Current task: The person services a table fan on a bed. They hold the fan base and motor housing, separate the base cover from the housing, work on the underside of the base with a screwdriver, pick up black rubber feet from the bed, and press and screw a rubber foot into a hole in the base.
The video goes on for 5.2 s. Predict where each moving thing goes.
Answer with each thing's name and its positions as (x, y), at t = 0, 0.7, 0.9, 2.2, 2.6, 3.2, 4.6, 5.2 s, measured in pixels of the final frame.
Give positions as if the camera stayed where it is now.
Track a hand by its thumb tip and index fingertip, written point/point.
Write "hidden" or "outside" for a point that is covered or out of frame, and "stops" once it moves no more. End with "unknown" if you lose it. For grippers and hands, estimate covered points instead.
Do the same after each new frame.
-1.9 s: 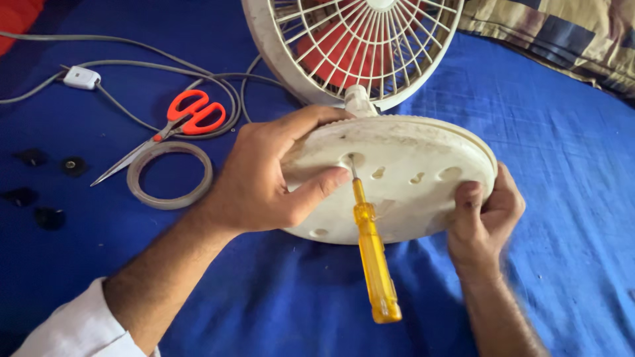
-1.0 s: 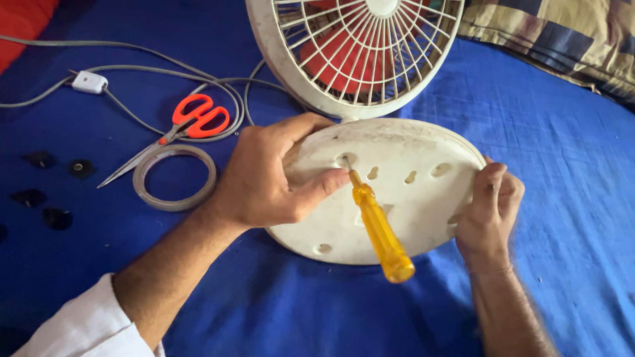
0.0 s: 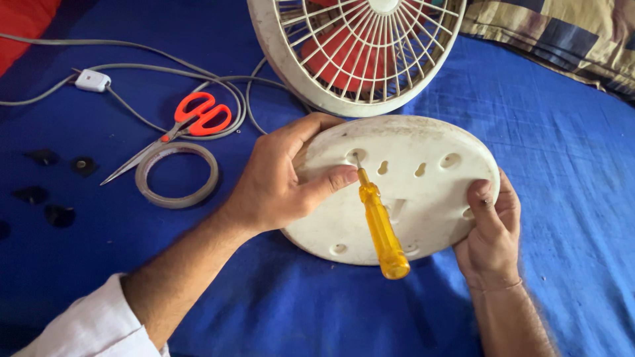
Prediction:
yellow-handled screwdriver: (379, 222) (384, 235) (388, 224) (431, 148) (451, 105) (442, 94) (333, 274) (342, 275)
left hand: (356, 176)/(352, 127) (349, 199)/(358, 159) (349, 198)/(354, 159) (347, 196)/(351, 169) (355, 193)/(355, 166) (361, 205)/(362, 175) (341, 201)/(359, 173) (346, 232)/(380, 184)
right hand: (481, 182)/(468, 160) (474, 199)/(463, 172) (476, 193)/(463, 170) (455, 218)/(449, 181) (460, 206)/(459, 173) (434, 216)/(428, 186) (439, 236)/(484, 187) (417, 240)/(446, 209)

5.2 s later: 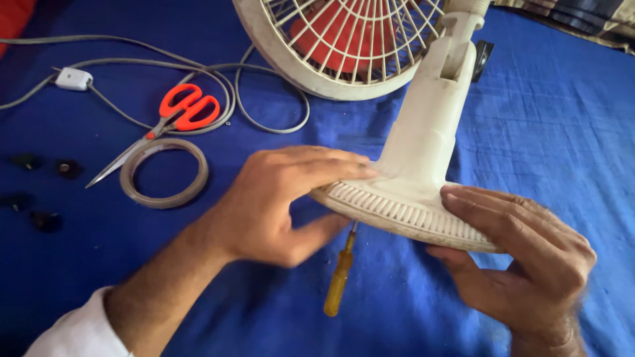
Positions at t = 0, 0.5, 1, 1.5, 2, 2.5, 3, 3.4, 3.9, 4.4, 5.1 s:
yellow-handled screwdriver: (341, 272) (328, 293) (319, 282) (297, 289) hidden hidden hidden hidden hidden hidden (344, 258)
left hand: (345, 225)/(378, 172) (373, 229)/(398, 191) (375, 218)/(382, 166) (399, 223)/(400, 184) (419, 233)/(425, 186) (412, 243)/(420, 189) (401, 247)/(418, 201) (415, 247)/(441, 205) (392, 223)/(416, 177) (411, 244)/(438, 181) (469, 210)/(506, 129)
right hand: (422, 230)/(453, 196) (416, 223)/(449, 197) (450, 219)/(474, 188) (429, 221)/(461, 174) (422, 224)/(448, 178) (423, 223)/(440, 173) (413, 222)/(426, 183) (428, 226)/(446, 183) (431, 213)/(441, 178) (446, 206)/(452, 175) (437, 210)/(475, 181)

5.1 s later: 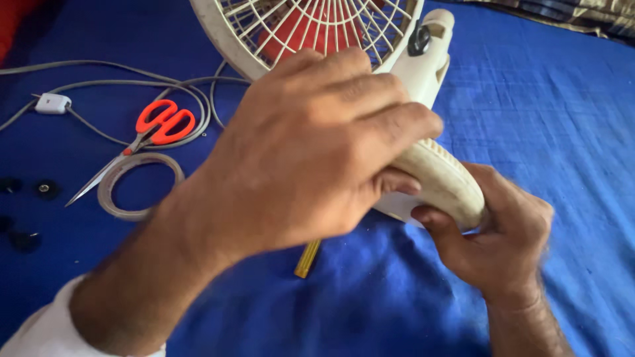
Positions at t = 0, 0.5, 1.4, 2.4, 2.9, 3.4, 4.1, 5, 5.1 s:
yellow-handled screwdriver: (310, 254) (363, 257) (370, 259) (363, 261) (409, 252) (481, 180) (515, 165) (556, 202) (562, 220)
left hand: (429, 198)/(448, 115) (401, 141)/(387, 80) (391, 146)/(368, 103) (402, 171)/(374, 102) (369, 122)/(332, 72) (339, 96)/(331, 103) (344, 110)/(343, 106) (378, 158)/(378, 128) (378, 163)/(381, 126)
right hand: (414, 204)/(449, 171) (450, 170)/(466, 151) (438, 171)/(439, 147) (406, 193)/(406, 158) (428, 158)/(424, 143) (463, 142)/(435, 152) (484, 150)/(466, 133) (491, 161)/(480, 136) (494, 163)/(485, 136)

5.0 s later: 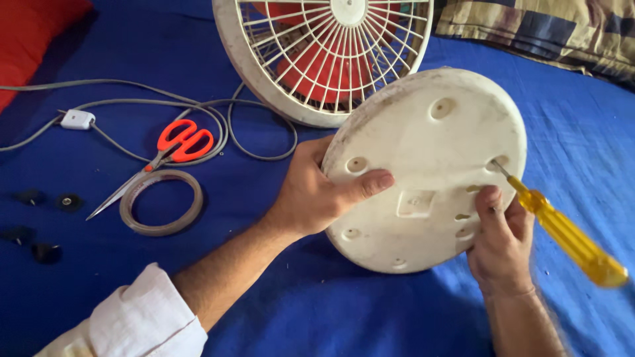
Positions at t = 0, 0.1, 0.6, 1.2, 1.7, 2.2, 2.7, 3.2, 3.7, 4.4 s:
yellow-handled screwdriver: (558, 228) (564, 245) (547, 228) (531, 190) (560, 223) (560, 200) (532, 253) (508, 298) hidden hidden
left hand: (389, 181)/(388, 153) (389, 186)/(391, 151) (386, 189)/(385, 146) (385, 175)/(377, 139) (391, 179)/(385, 145) (396, 176)/(383, 142) (467, 147)/(420, 99) (435, 120)/(383, 83) (362, 138)/(338, 110) (355, 170)/(333, 141)
right hand: (492, 187)/(480, 163) (495, 188)/(485, 162) (487, 188)/(475, 164) (469, 192)/(552, 150) (543, 207)/(544, 199) (542, 188)/(511, 191) (579, 202)/(516, 235) (445, 215)/(468, 236) (471, 184)/(476, 171) (530, 174)/(489, 160)

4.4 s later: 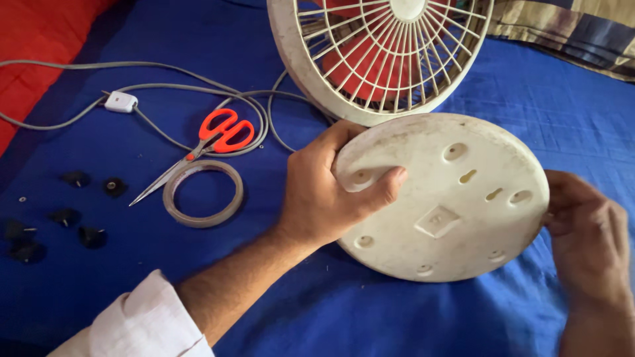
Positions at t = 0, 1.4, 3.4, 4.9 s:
black rubber foot: (65, 217) (65, 217) hidden (470, 202)
left hand: (401, 175)/(378, 142) (477, 202)/(456, 178) (435, 198)/(415, 172) (423, 212)/(399, 148)
right hand: (585, 193)/(534, 172) (342, 191)/(341, 158) unknown

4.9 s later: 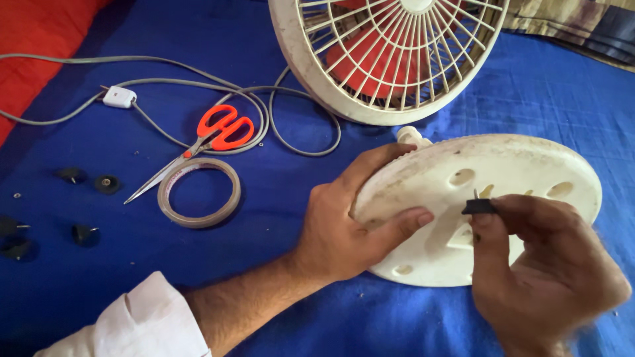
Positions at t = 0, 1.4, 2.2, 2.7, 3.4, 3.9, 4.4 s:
yellow-handled screwdriver: hidden hidden hidden hidden (545, 235) (540, 238) outside
black rubber foot: (479, 206) (471, 182) (464, 174) (442, 174) (449, 170) (428, 170) (418, 173)
left hand: (427, 217)/(404, 148) (432, 220)/(412, 145) (428, 209)/(408, 139) (411, 205)/(396, 144) (437, 202)/(433, 137) (429, 188)/(420, 151) (413, 192)/(406, 156)
right hand: (487, 215)/(509, 208) (474, 188)/(495, 179) (624, 174)/(634, 172) (543, 202)/(560, 190) (543, 213)/(559, 195) (532, 214)/(552, 201) outside

